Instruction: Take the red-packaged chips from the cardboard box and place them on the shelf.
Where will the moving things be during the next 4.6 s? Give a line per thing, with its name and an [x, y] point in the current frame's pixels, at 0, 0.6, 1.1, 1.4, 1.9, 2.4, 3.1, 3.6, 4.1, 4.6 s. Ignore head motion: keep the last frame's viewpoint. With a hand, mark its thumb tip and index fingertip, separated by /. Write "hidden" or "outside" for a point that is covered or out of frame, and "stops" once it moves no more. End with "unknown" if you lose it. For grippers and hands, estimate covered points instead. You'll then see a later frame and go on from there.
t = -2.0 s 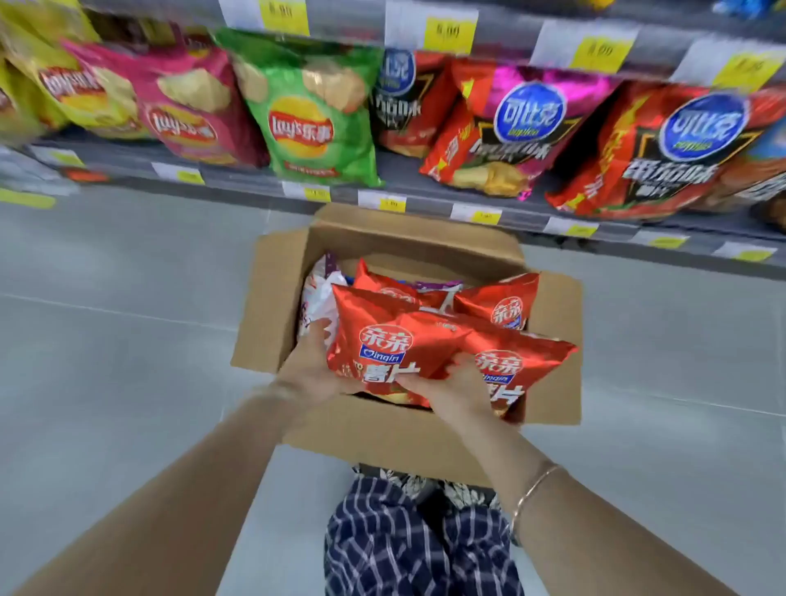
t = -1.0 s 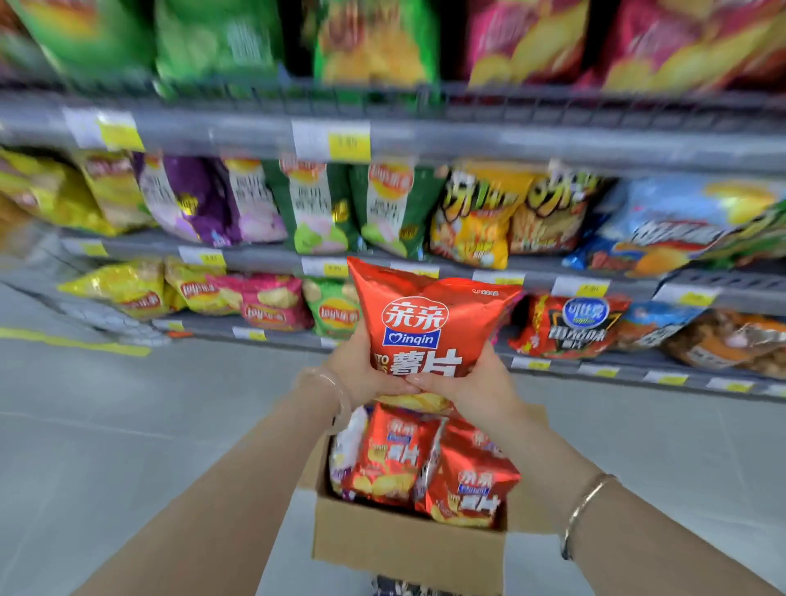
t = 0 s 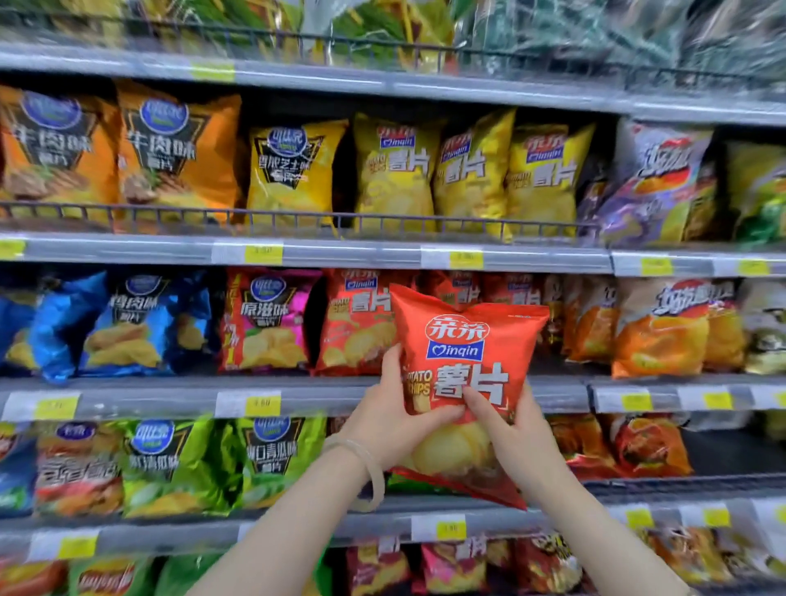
red Qinqin chip bag: [459, 391] [483, 349] [474, 320] [463, 316] [457, 316] [447, 314] stops
left hand: [465, 404]/[412, 333] [492, 311]/[447, 311] [480, 305]/[444, 284] [470, 318]/[439, 292] [463, 331]/[429, 304] [475, 323]/[441, 302] outside/[446, 570] outside outside outside
right hand: [458, 386]/[470, 370] [507, 305]/[507, 324] [493, 293]/[494, 289] [484, 306]/[486, 296] [483, 332]/[490, 301] [493, 323]/[507, 310] outside/[515, 586] outside outside outside

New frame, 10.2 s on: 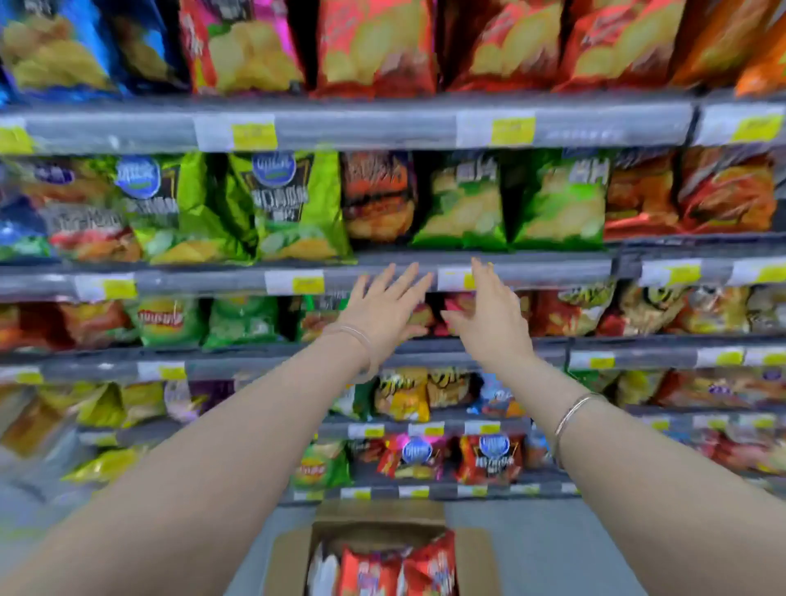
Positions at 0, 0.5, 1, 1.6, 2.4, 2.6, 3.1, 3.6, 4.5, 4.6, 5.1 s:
red Qinqin chip bag: [430, 569] [430, 569] [430, 569] [424, 567] [472, 420] [515, 305] outside outside outside outside outside
left hand: [427, 323]/[430, 266] [388, 529]/[374, 475] outside/[392, 576] [434, 594]/[408, 560] [456, 453]/[434, 407] [501, 347]/[470, 298] outside outside outside [539, 16]/outside [513, 49]/outside
right hand: [444, 308]/[474, 254] [419, 514]/[450, 472] [436, 591]/[459, 565] [417, 588]/[427, 560] [469, 449]/[486, 409] [514, 333]/[547, 282] outside outside [568, 28]/outside [566, 30]/outside [549, 40]/outside

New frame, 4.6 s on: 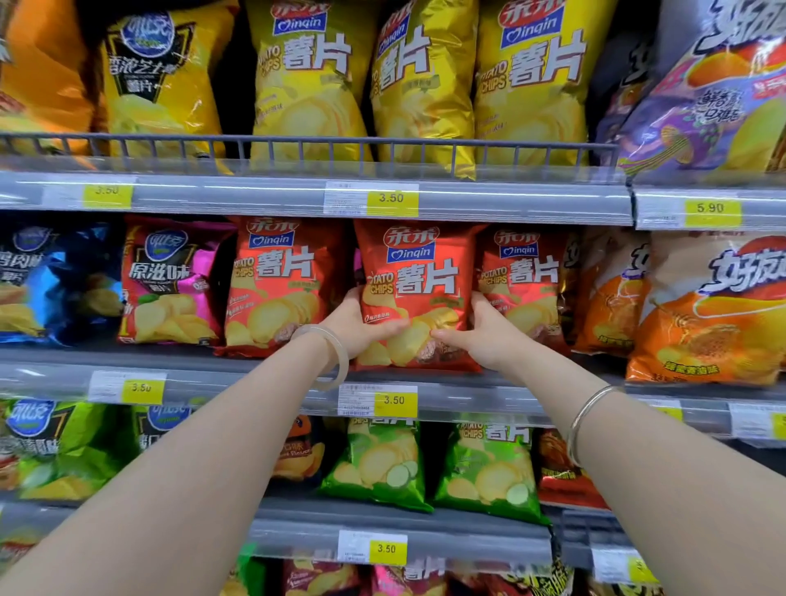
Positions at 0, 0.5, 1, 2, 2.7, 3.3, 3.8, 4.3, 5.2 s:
red Qinqin chip bag: [415, 295] [402, 295] [397, 288] stops
red Qinqin chip bag: outside outside outside outside outside outside [217, 591] [459, 426] [539, 301]
left hand: [406, 321]/[377, 292] [384, 344]/[340, 286] [295, 404]/[287, 360] outside outside outside outside/[226, 539] [445, 350]/[409, 348] [512, 282]/[478, 250]
right hand: [432, 332]/[446, 295] [415, 341]/[447, 298] [364, 408]/[445, 355] outside outside outside [221, 593]/[321, 534] [531, 352]/[514, 381] [555, 318]/[555, 268]

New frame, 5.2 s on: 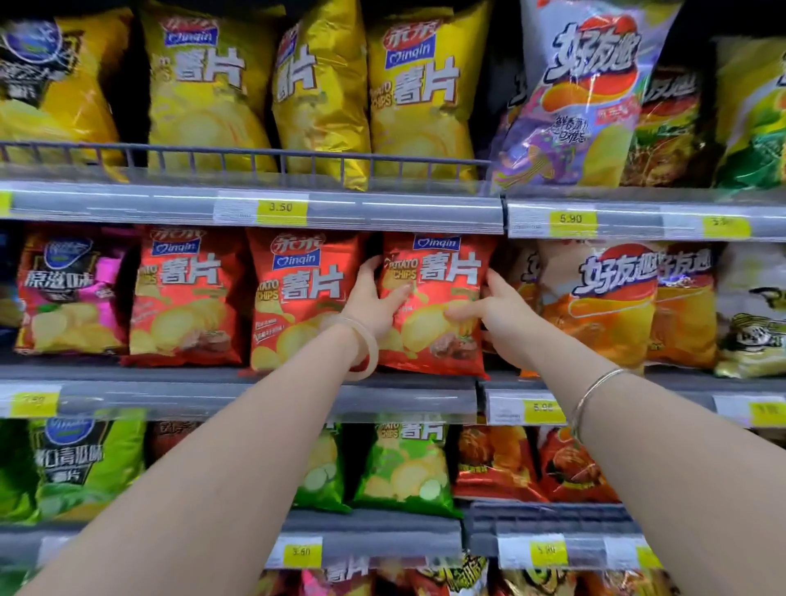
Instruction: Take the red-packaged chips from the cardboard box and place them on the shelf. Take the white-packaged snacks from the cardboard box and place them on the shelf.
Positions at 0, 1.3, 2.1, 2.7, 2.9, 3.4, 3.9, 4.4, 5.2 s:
left hand: [408, 285]/[381, 255] [325, 297]/[241, 260] [289, 282]/[278, 286] [289, 284]/[283, 286] [293, 286]/[280, 289] [336, 327]/[325, 283] [329, 344]/[324, 303] outside outside
right hand: [446, 319]/[452, 272] [405, 297]/[475, 273] [418, 299]/[477, 262] [429, 301]/[488, 264] [427, 299]/[502, 276] [401, 323]/[431, 271] [389, 343]/[414, 286] outside/[321, 578] outside

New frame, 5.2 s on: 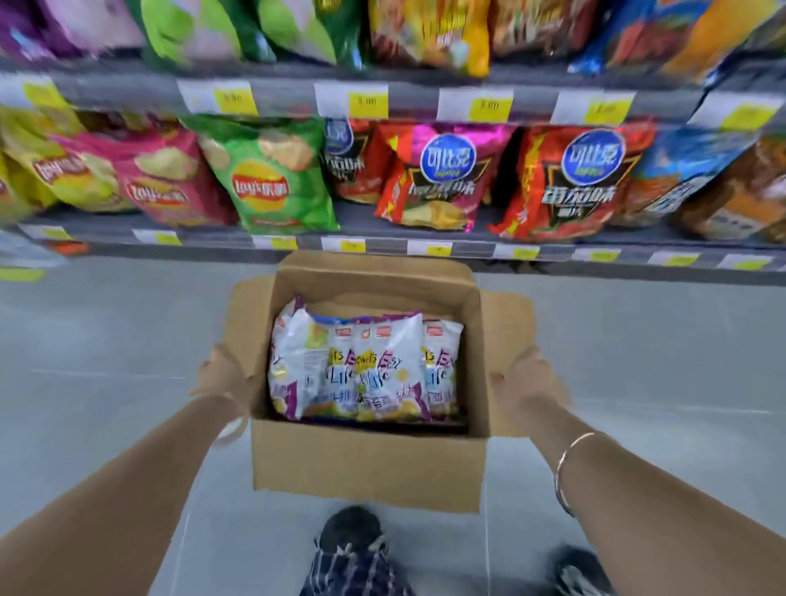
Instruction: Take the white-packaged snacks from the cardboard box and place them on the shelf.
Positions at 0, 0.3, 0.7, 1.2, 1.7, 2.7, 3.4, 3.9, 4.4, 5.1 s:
open cardboard box: [372, 372] [389, 400] [487, 414] [632, 402] [590, 381] [590, 381] hidden hidden hidden hidden
white and purple snack bag: [389, 367] [389, 367] [389, 367] [389, 367] [574, 372] outside hidden hidden hidden hidden
left hand: [256, 375]/[221, 362] [276, 398]/[252, 383] [347, 409]/[333, 395] [506, 404]/[491, 395] [589, 364]/[567, 364] unknown
right hand: [497, 371]/[522, 360] [474, 372]/[488, 368] [569, 367]/[567, 356] [724, 375]/[719, 363] [623, 355]/[655, 339] unknown

